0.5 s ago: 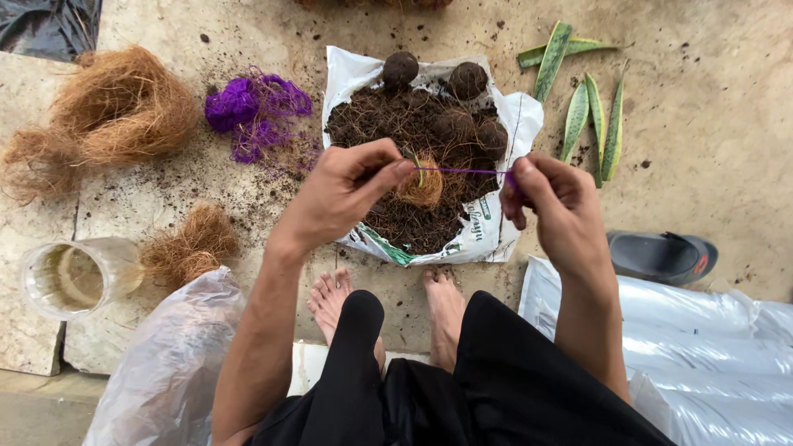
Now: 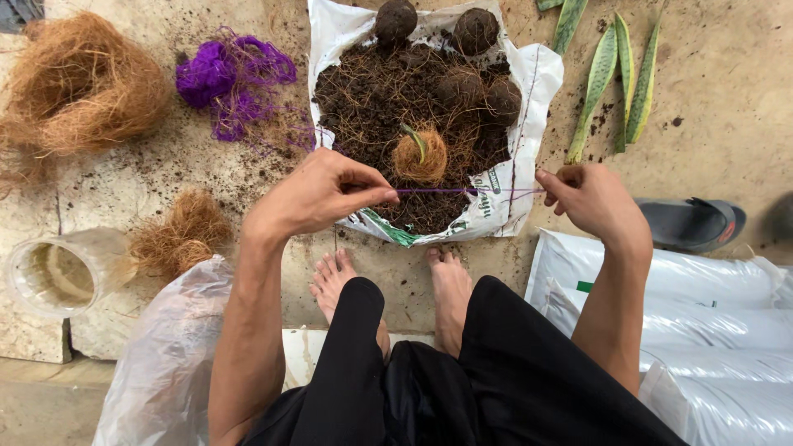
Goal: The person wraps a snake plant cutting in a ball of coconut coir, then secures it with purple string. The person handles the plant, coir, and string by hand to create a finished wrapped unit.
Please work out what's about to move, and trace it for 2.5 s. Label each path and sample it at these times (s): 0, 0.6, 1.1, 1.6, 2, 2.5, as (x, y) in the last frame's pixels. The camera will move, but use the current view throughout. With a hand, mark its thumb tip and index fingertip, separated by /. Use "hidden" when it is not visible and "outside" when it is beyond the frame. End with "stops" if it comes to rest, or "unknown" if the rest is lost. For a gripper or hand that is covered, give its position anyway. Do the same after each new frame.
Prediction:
strand of purple string: (461, 191) (425, 208) (397, 178) (437, 188) hidden hidden
coir-wrapped snake plant cutting: (419, 156) (419, 156) (419, 156) (419, 156) (422, 144) (433, 128)
left hand: (388, 200)/(390, 197) (421, 223)/(427, 219) (322, 178)/(312, 171) (428, 190)/(422, 197) (417, 168)/(396, 141) (418, 151)/(415, 129)
right hand: (540, 174)/(552, 197) (436, 239)/(421, 231) (474, 185)/(469, 190) (447, 188)/(445, 193) (449, 160)/(452, 161) (460, 137)/(454, 141)

